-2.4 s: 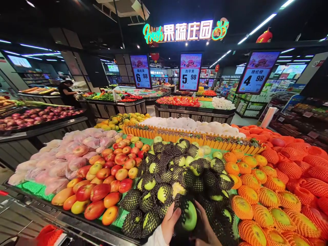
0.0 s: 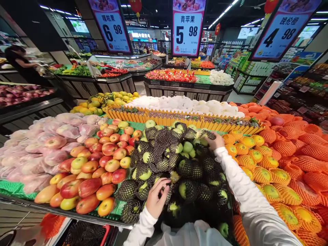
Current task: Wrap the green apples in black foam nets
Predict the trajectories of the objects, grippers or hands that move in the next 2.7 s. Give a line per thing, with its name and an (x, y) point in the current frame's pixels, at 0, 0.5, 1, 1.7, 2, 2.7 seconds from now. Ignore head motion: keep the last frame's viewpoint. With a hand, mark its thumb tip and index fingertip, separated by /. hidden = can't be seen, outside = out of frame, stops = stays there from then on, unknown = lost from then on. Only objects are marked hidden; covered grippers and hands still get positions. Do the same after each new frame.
green apple: (188, 147) (188, 147) (187, 147) (205, 175) (207, 180) (211, 188)
black foam net: hidden hidden (164, 139) (167, 138) (168, 135) (204, 192)
left hand: (168, 187)/(172, 182) (166, 186)/(169, 183) (170, 185)/(174, 181) (175, 147)/(174, 140) (175, 147)/(174, 144) (213, 203)/(205, 187)
right hand: (204, 137)/(208, 134) (205, 138)/(206, 134) (186, 155)/(186, 143) (201, 184)/(206, 169) (203, 188)/(207, 172) (221, 198)/(218, 185)

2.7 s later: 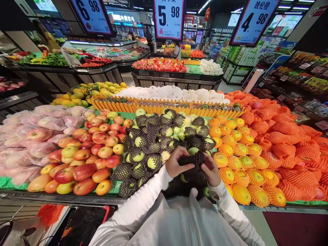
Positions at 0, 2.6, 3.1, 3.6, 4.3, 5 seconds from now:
green apple: (195, 157) (198, 164) (186, 193) (136, 190) (124, 175) (124, 172)
black foam net: (191, 164) (199, 164) (186, 188) (138, 187) (124, 174) (124, 172)
left hand: (194, 165)/(189, 155) (193, 151)/(194, 150) (174, 177)/(183, 169) (123, 174)/(144, 170) (120, 170)/(134, 164) (127, 148)/(125, 135)
right hand: (202, 164)/(201, 156) (206, 160)/(206, 153) (189, 173)/(184, 168) (143, 191)/(146, 180) (116, 187)/(128, 162) (130, 185)/(132, 176)

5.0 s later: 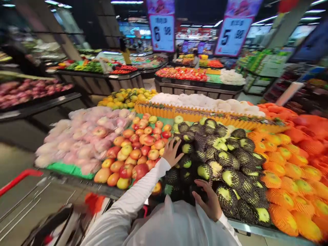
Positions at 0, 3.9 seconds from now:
left hand: (183, 154)/(180, 141) (278, 197)/(272, 181)

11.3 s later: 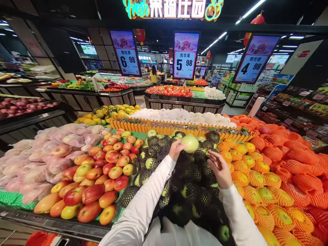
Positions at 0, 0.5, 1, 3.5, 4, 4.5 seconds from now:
green apple: (190, 143) (189, 163) (196, 162) hidden hidden hidden
black foam net: (210, 158) (201, 161) (198, 162) hidden hidden hidden
green apple: hidden hidden hidden (200, 130) (192, 152) (178, 191)
black foam net: hidden hidden hidden (170, 164) (161, 184) (173, 198)
left hand: (186, 145)/(188, 140) (190, 172)/(187, 152) (194, 181)/(191, 163) (176, 173)/(174, 161) (172, 210)/(185, 194) (173, 199)/(180, 184)
right hand: (208, 160)/(210, 153) (201, 158)/(202, 158) (195, 171)/(200, 166) (198, 130)/(198, 129) unknown

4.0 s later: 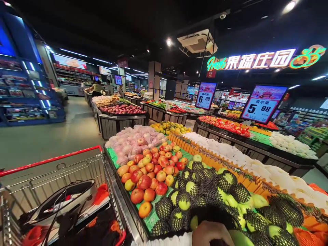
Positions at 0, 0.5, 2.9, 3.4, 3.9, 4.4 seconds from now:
green apple: (252, 208) (228, 245) outside outside (224, 244) (264, 203)
black foam net: (213, 219) outside outside outside (219, 239) (264, 203)
left hand: outside outside/(230, 239) (210, 238)/(218, 242) outside outside/(220, 225) (219, 234)/(223, 217)

